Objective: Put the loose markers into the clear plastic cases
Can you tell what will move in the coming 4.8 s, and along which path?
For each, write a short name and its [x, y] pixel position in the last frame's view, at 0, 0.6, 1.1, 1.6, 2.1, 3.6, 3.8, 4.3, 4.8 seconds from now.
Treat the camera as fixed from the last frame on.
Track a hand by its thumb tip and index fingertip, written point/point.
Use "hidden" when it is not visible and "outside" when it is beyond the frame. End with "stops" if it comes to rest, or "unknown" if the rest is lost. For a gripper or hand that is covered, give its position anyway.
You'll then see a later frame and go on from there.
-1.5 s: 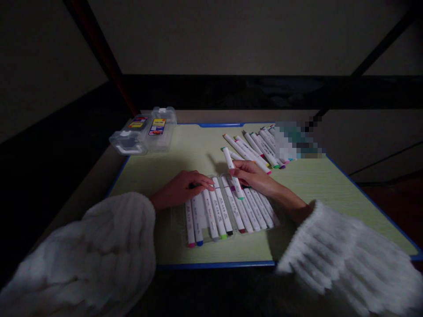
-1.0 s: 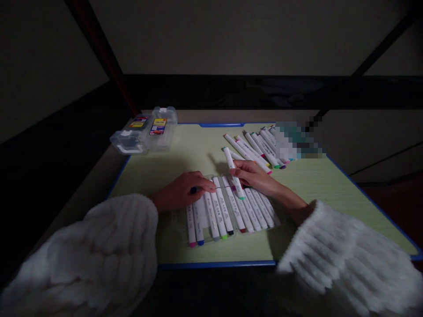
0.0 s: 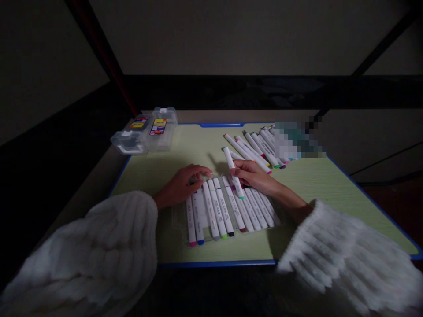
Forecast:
left hand: [200, 181]/[211, 176] [202, 180]/[204, 185] [204, 179]/[203, 188] [204, 181]/[205, 183] [206, 181]/[203, 181] [193, 173]/[188, 180] [194, 174]/[187, 184] stops

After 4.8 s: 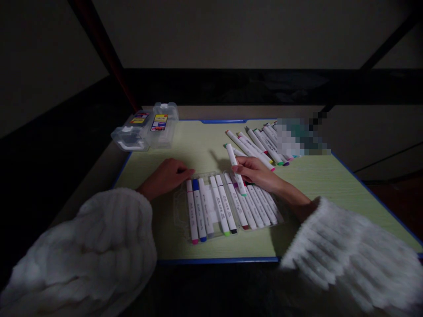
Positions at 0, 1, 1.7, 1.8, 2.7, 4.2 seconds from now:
white marker with pink end: [192, 211] [192, 212] [197, 206] [198, 205] [213, 207] [214, 211]
left hand: [194, 171]/[185, 183] [194, 181]/[189, 182] [196, 172]/[192, 170] [197, 171]/[193, 171] [207, 176]/[207, 176] [213, 194]/[215, 193]

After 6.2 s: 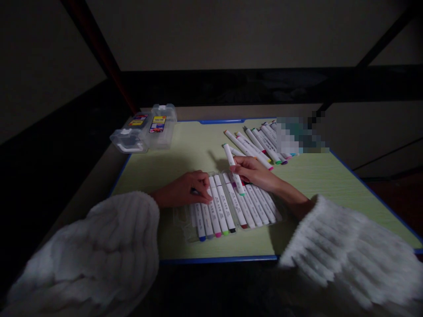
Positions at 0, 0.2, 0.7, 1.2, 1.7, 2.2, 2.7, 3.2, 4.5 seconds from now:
left hand: [211, 204]/[211, 205] [211, 204]/[212, 205] [212, 204]/[211, 205] [199, 177]/[193, 184] [198, 176]/[192, 184] [197, 177]/[190, 184] [196, 177]/[192, 183] [197, 179]/[194, 182] [197, 179]/[193, 179]

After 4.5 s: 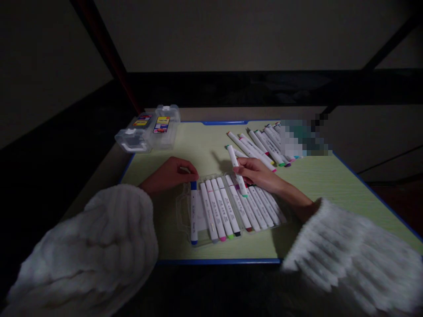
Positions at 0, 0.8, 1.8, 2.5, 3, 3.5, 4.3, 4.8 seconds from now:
white marker with mint green end: [237, 172] [237, 171] [244, 163] [245, 164] [245, 164] [247, 166] [225, 193] [218, 201]
white marker with blue cap: [194, 213] [195, 218] [201, 204] stops
left hand: [199, 179]/[195, 179] [198, 188]/[197, 175] [201, 191]/[202, 172] [201, 196]/[202, 173] [201, 195]/[203, 172] [201, 180]/[202, 169] [210, 174]/[219, 161] [210, 176]/[213, 173]
right hand: [232, 169]/[242, 176] [231, 169]/[242, 175] [240, 160]/[247, 167] [239, 160]/[248, 168] [240, 161]/[248, 168] [243, 162]/[241, 170] [219, 190]/[228, 200] [212, 201]/[224, 206]

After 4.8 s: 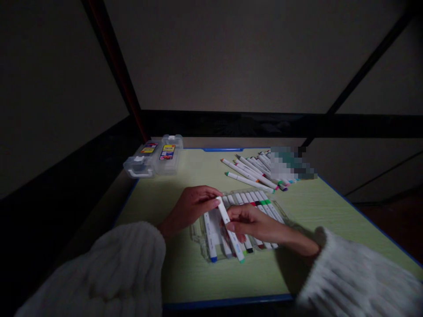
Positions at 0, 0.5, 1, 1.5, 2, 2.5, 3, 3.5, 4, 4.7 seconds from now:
white marker with mint green end: [229, 228] [219, 221] [214, 223] [217, 228] stops
left hand: [220, 202]/[222, 200] [211, 191]/[212, 189] [211, 195]/[212, 194] [213, 199]/[213, 198] [211, 201]/[212, 201] [212, 204]/[213, 201] [213, 208]/[210, 191] [217, 224]/[214, 196] stops
right hand: [225, 228]/[235, 233] [232, 213]/[229, 213] [257, 187]/[253, 188] [254, 187]/[251, 188] [253, 189]/[249, 188] stops

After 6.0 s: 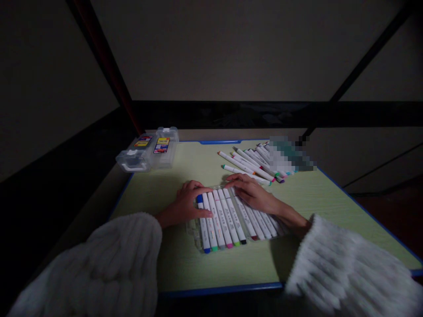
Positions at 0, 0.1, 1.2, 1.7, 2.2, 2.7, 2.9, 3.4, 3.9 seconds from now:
white marker with mint green end: [210, 222] [210, 222] [210, 222] [209, 222] [207, 222] [201, 222] [201, 222] [208, 215] [210, 211]
white marker with gray end: [216, 221] [216, 221] [216, 221] [216, 221] [214, 221] [207, 221] [208, 222] [214, 212] [215, 207]
white marker with pink end: [222, 219] [222, 219] [222, 219] [222, 220] [220, 220] [213, 220] [214, 220] [219, 208] [220, 203]
white marker with blue cap: [203, 224] [203, 224] [203, 224] [202, 224] [201, 223] [194, 224] [195, 223] [203, 218] [206, 213]
open clear plastic marker case: [237, 217] [237, 217] [237, 217] [237, 216] [236, 216] [231, 216] [231, 215] [232, 201] [230, 196]
left hand: [211, 217]/[212, 194] [211, 217]/[212, 193] [211, 217]/[212, 193] [198, 195]/[198, 190] [196, 194]/[196, 195] [191, 190]/[192, 191] stops
right hand: [239, 191]/[225, 189] [239, 191]/[225, 190] [227, 201]/[221, 188] [263, 180]/[271, 186] [264, 185]/[276, 191] [261, 183]/[272, 188] [263, 178]/[274, 182] [274, 163]/[264, 161] [265, 164]/[258, 162]

